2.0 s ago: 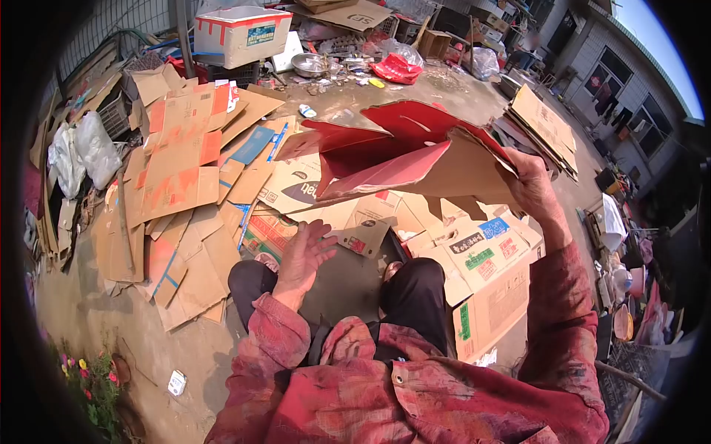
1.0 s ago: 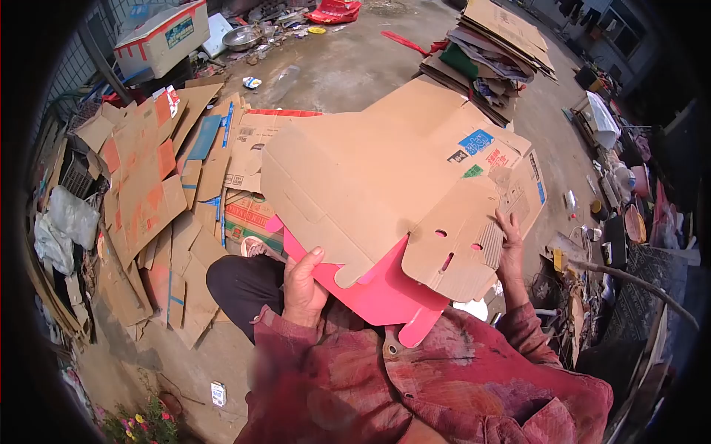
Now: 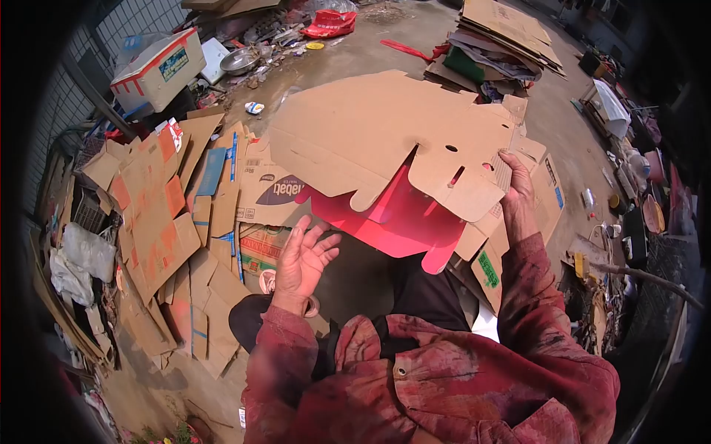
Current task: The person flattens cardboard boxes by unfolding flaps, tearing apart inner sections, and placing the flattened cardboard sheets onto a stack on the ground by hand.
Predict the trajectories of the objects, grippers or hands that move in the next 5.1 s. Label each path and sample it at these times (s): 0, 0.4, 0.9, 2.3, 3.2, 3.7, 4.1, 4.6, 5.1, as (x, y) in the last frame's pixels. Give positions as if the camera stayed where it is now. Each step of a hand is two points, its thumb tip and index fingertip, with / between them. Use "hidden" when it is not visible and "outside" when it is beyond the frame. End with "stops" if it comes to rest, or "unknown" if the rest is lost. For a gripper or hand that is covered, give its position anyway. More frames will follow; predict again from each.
brown die-cut cardboard box with red inside: (394, 161) (418, 119) (423, 157) (408, 152) stops
flattened Nabati wafer carton: (278, 186) (278, 186) (278, 186) (274, 163) (167, 204) (164, 230) (136, 259) (141, 266) (174, 213)
left hand: (296, 230)/(312, 217) (283, 210)/(293, 205) (310, 211)/(317, 210) (287, 220)/(297, 218) (254, 222)/(263, 218) (224, 228)/(234, 222) stops
right hand: (501, 153)/(497, 144) (499, 136)/(496, 132) (478, 177)/(491, 169) (339, 201)/(342, 203) (260, 166)/(260, 160) (255, 160)/(258, 158) (266, 202)/(267, 199) (277, 202)/(275, 198) (299, 207)/(301, 203)

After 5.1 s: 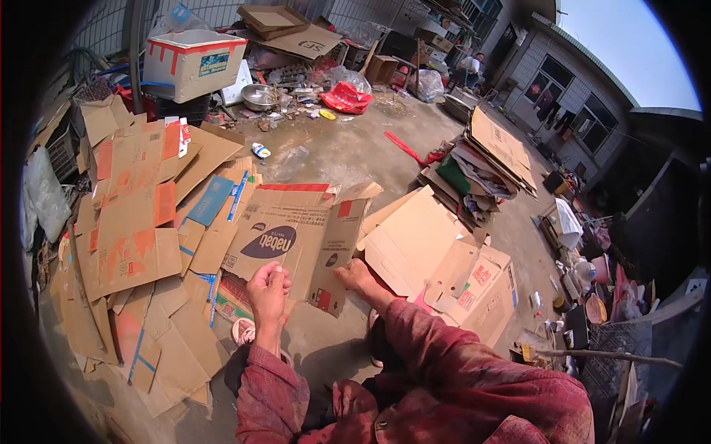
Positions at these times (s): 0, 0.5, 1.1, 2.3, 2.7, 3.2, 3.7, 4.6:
brown die-cut cardboard box with red inside: (420, 250) (420, 250) (420, 250) (413, 244) (408, 241) (408, 230) (408, 230) (405, 235)
flattened Nabati wafer carton: (300, 242) (280, 219) (263, 235) (269, 248) (275, 252) stops
left hand: (278, 268)/(279, 263) (333, 289)/(307, 251) (317, 261)/(309, 255) (355, 263)/(346, 263) (353, 271)/(345, 268) (350, 272)/(345, 264) (350, 270)/(345, 268) (347, 275)/(340, 270)
right hand: (336, 271)/(332, 267) (314, 236)/(315, 244) (420, 275)/(433, 265) (409, 260)/(426, 250) (399, 247)/(417, 243) (393, 230)/(408, 213) (378, 228)/(369, 211) (417, 247)/(435, 237)

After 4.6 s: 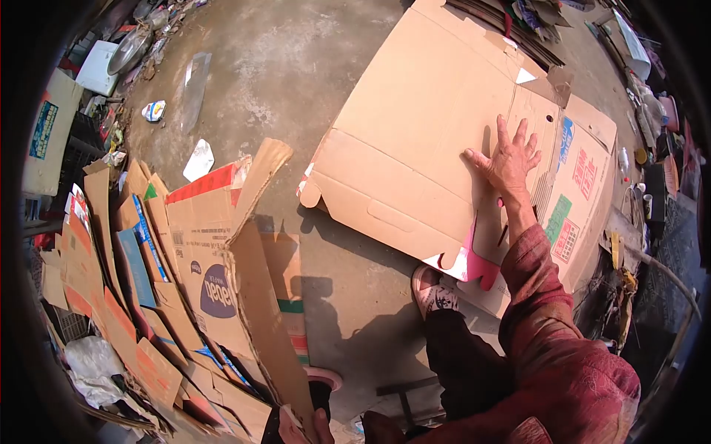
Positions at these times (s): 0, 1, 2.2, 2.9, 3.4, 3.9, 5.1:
brown die-cut cardboard box with red inside: (433, 139) (449, 146) stops
flattened Nabati wafer carton: (235, 272) (247, 258) (270, 269) stops
flattened cardboard box with orange print: (111, 322) (111, 322) (116, 326) (168, 442) outside outside (590, 192)
left hand: (320, 413)/(306, 399) outside/(279, 443) (166, 380)/(170, 370) outside unknown
right hand: (467, 155)/(501, 119) (451, 310)/(462, 278) outside/(328, 439) (355, 442)/(345, 417) outside unknown

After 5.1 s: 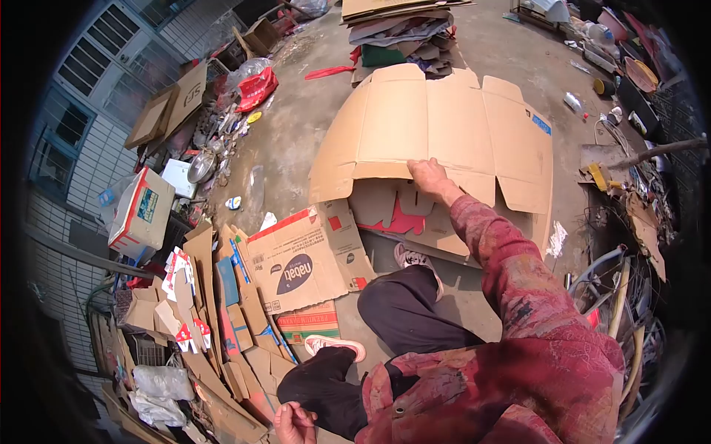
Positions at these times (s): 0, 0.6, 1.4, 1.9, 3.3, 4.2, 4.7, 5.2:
flattened Nabati wafer carton: (309, 261) (309, 261) (309, 261) (309, 261) (309, 261) (305, 267) (283, 275) (237, 289)
flattened cardboard box with orange print: (433, 139) (437, 158) (424, 164) (410, 161) (365, 188) stops
left hand: (286, 408)/(286, 404) (304, 371)/(308, 370) (322, 305)/(327, 308) (392, 212)/(383, 187) (317, 321)/(305, 309) (303, 340)/(297, 332) (293, 348)/(286, 342) (277, 353)/(271, 350)
right hand: (420, 175)/(414, 169) (428, 218)/(422, 198) (440, 181)/(453, 157) (442, 190)/(451, 163) (446, 178)/(454, 157) (351, 254)/(356, 252) (302, 273)/(306, 275) (213, 287)/(217, 278)

